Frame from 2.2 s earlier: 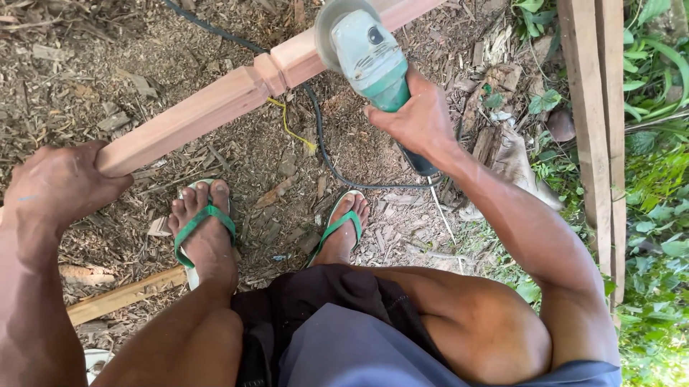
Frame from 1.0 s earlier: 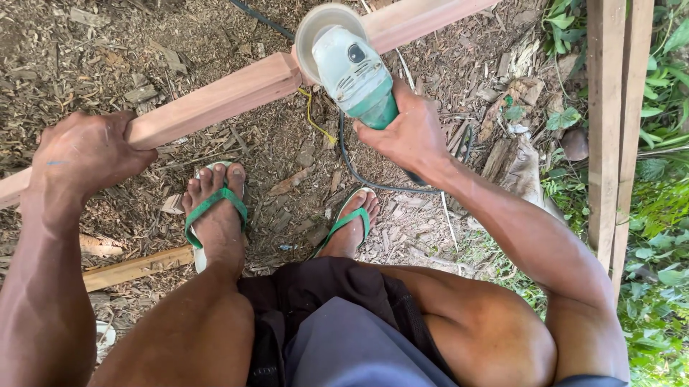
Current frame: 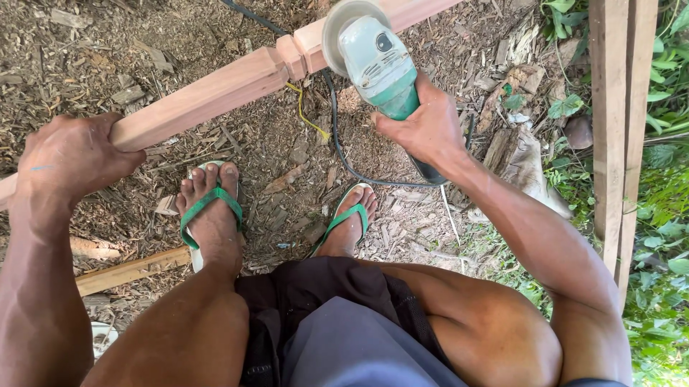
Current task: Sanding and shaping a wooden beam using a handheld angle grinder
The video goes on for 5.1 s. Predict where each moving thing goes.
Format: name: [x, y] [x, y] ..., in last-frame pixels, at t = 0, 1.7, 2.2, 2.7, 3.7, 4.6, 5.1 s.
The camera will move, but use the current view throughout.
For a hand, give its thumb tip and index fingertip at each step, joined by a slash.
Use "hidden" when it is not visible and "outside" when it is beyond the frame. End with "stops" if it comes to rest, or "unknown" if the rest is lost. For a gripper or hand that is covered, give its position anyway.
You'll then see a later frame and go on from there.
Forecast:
carved wooden beam: [239, 84] [272, 41] [263, 47] [266, 45] [250, 62] [244, 66] [240, 67]
green and grey angle grinder: [390, 84] [579, 57] hidden hidden [535, 58] [491, 43] [461, 41]
left hand: [137, 154]/[111, 147] [96, 131]/[80, 117] [96, 131]/[78, 117] [97, 130]/[81, 117] [105, 130]/[92, 125] [111, 127]/[94, 124] [115, 125]/[94, 123]
right hand: [380, 117]/[399, 77] [577, 8]/[596, 4] unknown

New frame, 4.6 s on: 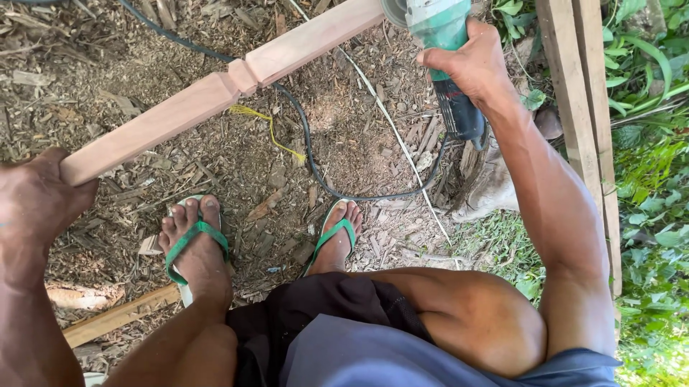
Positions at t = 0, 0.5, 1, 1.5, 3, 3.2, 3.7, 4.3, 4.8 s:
carved wooden beam: [215, 95] [212, 95] [209, 98] [210, 97] [246, 78] [253, 65] [276, 57] [222, 82] [212, 97]
green and grey angle grinder: [445, 48] [415, 50] [380, 64] [343, 86] [542, 39] [547, 43] [543, 44] [505, 43] [493, 47]
left hand: [89, 169]/[71, 168] [92, 166]/[70, 167] [96, 160]/[77, 162] [100, 161]/[74, 166] [77, 177]/[56, 161] [88, 164]/[67, 143] [178, 139]/[153, 99] [75, 194]/[30, 185] [84, 192]/[44, 188]
right hand: [416, 58]/[437, 44] [390, 73]/[411, 57] [362, 94]/[378, 71] [331, 124]/[344, 83] outside outside/[562, 1] [538, 20]/[547, 15] [481, 39]/[503, 35] [473, 19]/[494, 4]

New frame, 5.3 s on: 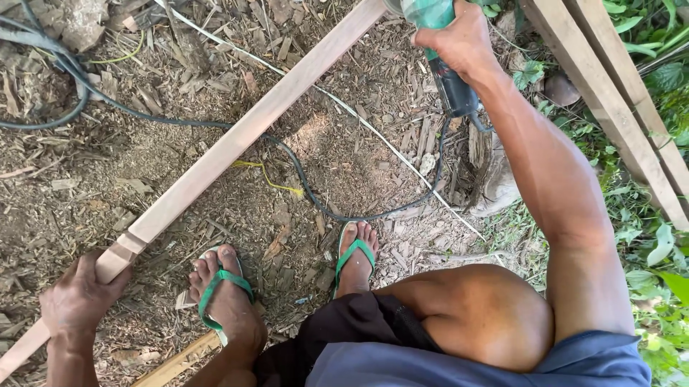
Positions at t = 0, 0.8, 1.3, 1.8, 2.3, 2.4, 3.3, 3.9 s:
carved wooden beam: [213, 164] [206, 172] [203, 176] [202, 178] [199, 180] [198, 182] [208, 173] [213, 167]
green and grey angle grinder: [439, 38] [418, 45] [406, 46] [399, 54] [382, 63] [378, 66] [343, 94] [336, 102]
left hand: [131, 264]/[98, 264] [133, 264]/[100, 268] [134, 265]/[103, 259] [134, 266]/[105, 259] [135, 267]/[106, 249] [135, 268]/[106, 251] [136, 262]/[109, 255] [136, 260]/[107, 249]
right hand: [413, 43]/[437, 29] [396, 58]/[419, 43] [387, 65]/[409, 49] [379, 76]/[399, 56] [367, 90]/[387, 70] [365, 92]/[383, 71] [337, 129]/[349, 88] [332, 135]/[340, 94]

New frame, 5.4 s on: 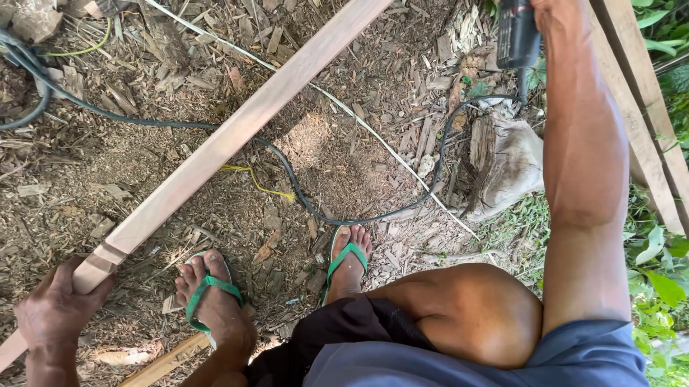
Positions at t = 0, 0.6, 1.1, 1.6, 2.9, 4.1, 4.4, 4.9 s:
carved wooden beam: [205, 161] [205, 163] [205, 168] [181, 192] [216, 158] [253, 125] [242, 133] [242, 132]
green and grey angle grinder: hidden hidden [475, 35] [399, 48] [295, 142] [205, 214] [189, 224] [192, 226]
left hand: [114, 270]/[81, 261] [113, 272]/[82, 258] [116, 266]/[86, 258] [123, 271]/[96, 267] [139, 262]/[101, 257] [149, 242]/[126, 237] [148, 239]/[125, 234] [151, 238]/[130, 229]

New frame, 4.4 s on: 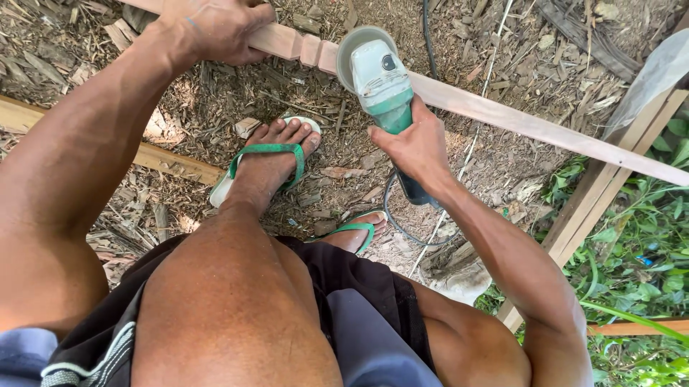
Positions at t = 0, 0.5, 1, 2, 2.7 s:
carved wooden beam: [439, 94] [433, 92] [437, 91] [377, 70] [411, 81]
green and grey angle grinder: [388, 102] [379, 104] [393, 106] [440, 123] [474, 136]
left hand: [265, 50]/[263, 25] [263, 52]/[263, 25] [263, 51]/[262, 31] [254, 51]/[245, 11] [248, 37]/[250, 6]
right hand: [371, 131]/[397, 95] [364, 133]/[389, 93] [373, 134]/[402, 95] [418, 144]/[440, 123] [450, 151]/[470, 141]

